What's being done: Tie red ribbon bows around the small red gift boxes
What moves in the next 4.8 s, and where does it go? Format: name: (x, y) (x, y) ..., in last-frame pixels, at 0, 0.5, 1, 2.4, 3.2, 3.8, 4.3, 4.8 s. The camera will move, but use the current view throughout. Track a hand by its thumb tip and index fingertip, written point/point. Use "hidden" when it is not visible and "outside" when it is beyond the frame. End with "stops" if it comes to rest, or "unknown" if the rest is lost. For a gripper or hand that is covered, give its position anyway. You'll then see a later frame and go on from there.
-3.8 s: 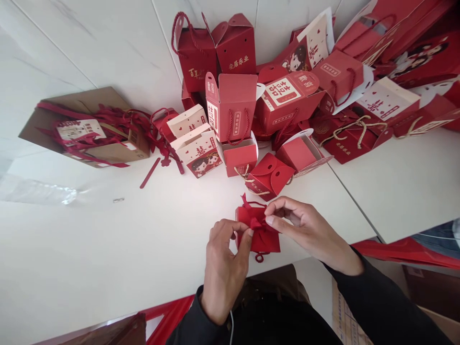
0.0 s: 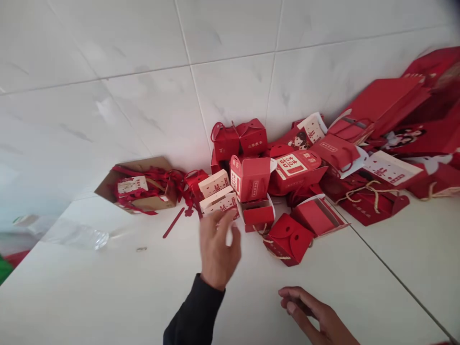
small red gift box with gold cord handles: (289, 239) (289, 239) (286, 235) (287, 264) (283, 264) (282, 260) (281, 260) (281, 271)
left hand: (230, 219)/(232, 205) (248, 233)/(253, 232) (259, 245)/(264, 230) (271, 268)/(273, 254) (275, 292)/(265, 250) (270, 272)/(273, 253) (269, 268)/(265, 234) (262, 271)/(261, 247)

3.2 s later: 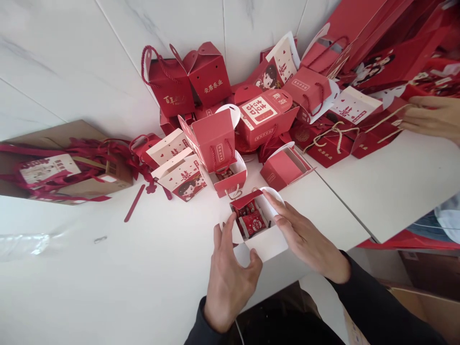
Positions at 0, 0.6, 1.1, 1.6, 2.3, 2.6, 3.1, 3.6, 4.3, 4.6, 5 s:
small red gift box with gold cord handles: (254, 222) (253, 219) (252, 219) (252, 230) (250, 234) (247, 230) (241, 226) (244, 234) stops
left hand: (247, 249)/(236, 214) (241, 233)/(243, 215) (241, 230)/(234, 198) (233, 235)/(231, 212) (230, 248)/(235, 228) (233, 250)/(233, 218) (237, 250)/(220, 218) (236, 254)/(218, 219) (237, 251)/(218, 219) (233, 248)/(226, 221) (229, 247)/(213, 226)
right hand: (274, 213)/(263, 191) (275, 220)/(264, 204) (273, 221)/(264, 214) (273, 269)/(259, 220) (270, 257)/(258, 221) (263, 231)/(254, 213) (252, 238)/(239, 234) (264, 241)/(245, 228) (249, 231)/(239, 232) (266, 229)/(250, 232) (267, 232)/(250, 210)

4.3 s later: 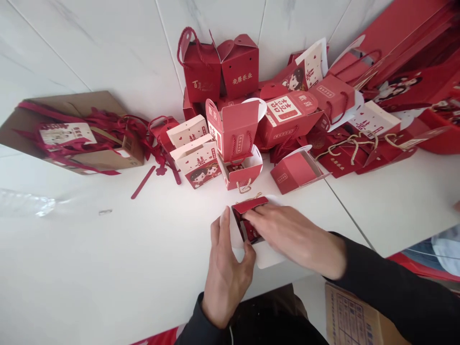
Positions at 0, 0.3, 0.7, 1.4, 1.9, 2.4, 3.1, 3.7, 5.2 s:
small red gift box with gold cord handles: (251, 223) (255, 224) (253, 225) (256, 222) (257, 222) (256, 221) (257, 231) (245, 241) (251, 242)
left hand: (242, 241)/(228, 207) (239, 237)/(236, 209) (236, 235)/(222, 213) (236, 235)/(227, 211) (245, 236)/(236, 212) (242, 229)/(241, 207) (210, 220)/(206, 211) (157, 169)/(148, 166) (253, 256)/(238, 227)
right hand: (257, 223)/(247, 223) (276, 222)/(259, 223) (278, 224)/(264, 201) (283, 218)/(273, 216) (281, 219)/(268, 203) (267, 230)/(258, 216) (271, 232)/(259, 215) (255, 238)/(242, 220) unknown

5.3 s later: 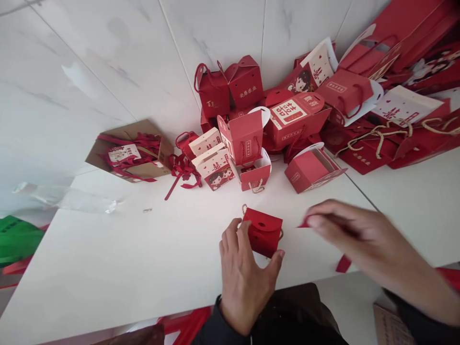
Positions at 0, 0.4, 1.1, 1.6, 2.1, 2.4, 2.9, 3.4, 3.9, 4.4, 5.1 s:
small red gift box with gold cord handles: (262, 233) (253, 233) (253, 231) (254, 232) (251, 235) (252, 240) (255, 241) (254, 240) (260, 242) (262, 242) (264, 243)
red satin ribbon: (338, 240) (289, 227) (278, 226) (275, 229) (315, 220) (311, 224) (314, 230) (318, 226) (227, 243) (257, 240) (272, 237)
left hand: (268, 245)/(251, 222) (248, 250)/(244, 222) (250, 231)/(254, 226) (251, 230)/(256, 231) (245, 237)/(243, 228) (244, 246)/(229, 228) (234, 245)/(231, 234) (233, 233)/(234, 239) (172, 248)/(172, 253) (239, 249)/(237, 238) (256, 234)/(263, 239)
right hand: (297, 220)/(296, 226) (265, 222)/(267, 231) (260, 222)/(262, 231) (258, 227)/(252, 213) (253, 232)/(251, 232) (249, 229)/(251, 233) (242, 233)/(250, 244) (245, 239)/(244, 233) (278, 241)/(276, 212) (289, 249)/(288, 249) (298, 233)/(290, 228)

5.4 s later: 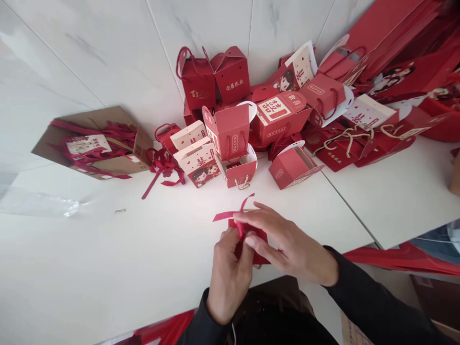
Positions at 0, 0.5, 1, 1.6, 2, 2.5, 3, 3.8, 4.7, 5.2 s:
small red gift box with gold cord handles: (251, 240) (250, 242) (246, 246) (247, 248) (245, 247) (245, 247) (245, 247) (248, 237) (246, 238) (243, 238)
red satin ribbon: (240, 224) (239, 230) (257, 232) (250, 231) (247, 230) (248, 243) (245, 246) (251, 231) (251, 231) (243, 233)
left hand: (254, 233)/(259, 236) (242, 238)/(252, 238) (245, 237)/(253, 230) (232, 238)/(248, 226) (235, 238)/(238, 238) (230, 251)/(228, 256) (209, 247)/(219, 242) (207, 242)/(222, 256) (247, 246)/(253, 255) (229, 239)/(228, 240)
right hand: (251, 237)/(235, 220) (256, 221)/(248, 229) (249, 232)/(244, 231) (247, 225)/(233, 224) (250, 227)/(250, 233) (269, 238)/(280, 246) (276, 233)/(280, 239) (267, 230)/(268, 230) (251, 250)/(253, 244) (262, 237)/(257, 227)

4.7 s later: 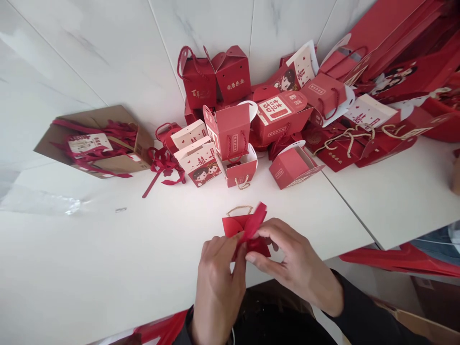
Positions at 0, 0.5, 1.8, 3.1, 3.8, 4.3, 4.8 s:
small red gift box with gold cord handles: (245, 237) (242, 236) (243, 236) (248, 237) (252, 243) (253, 244) (257, 246)
red satin ribbon: (250, 230) (243, 232) (242, 232) (248, 235) (249, 240) (250, 237) (252, 236)
left hand: (247, 245)/(252, 254) (228, 237)/(228, 239) (227, 231)/(217, 227) (235, 245)/(239, 238) (252, 231)/(258, 231) (257, 236)/(263, 243) (252, 228)/(257, 250)
right hand: (250, 249)/(253, 242) (261, 236)/(257, 225) (245, 247)/(239, 245) (274, 229)/(271, 228) (256, 238)/(248, 240) (257, 231)/(247, 234) (256, 232)/(256, 237)

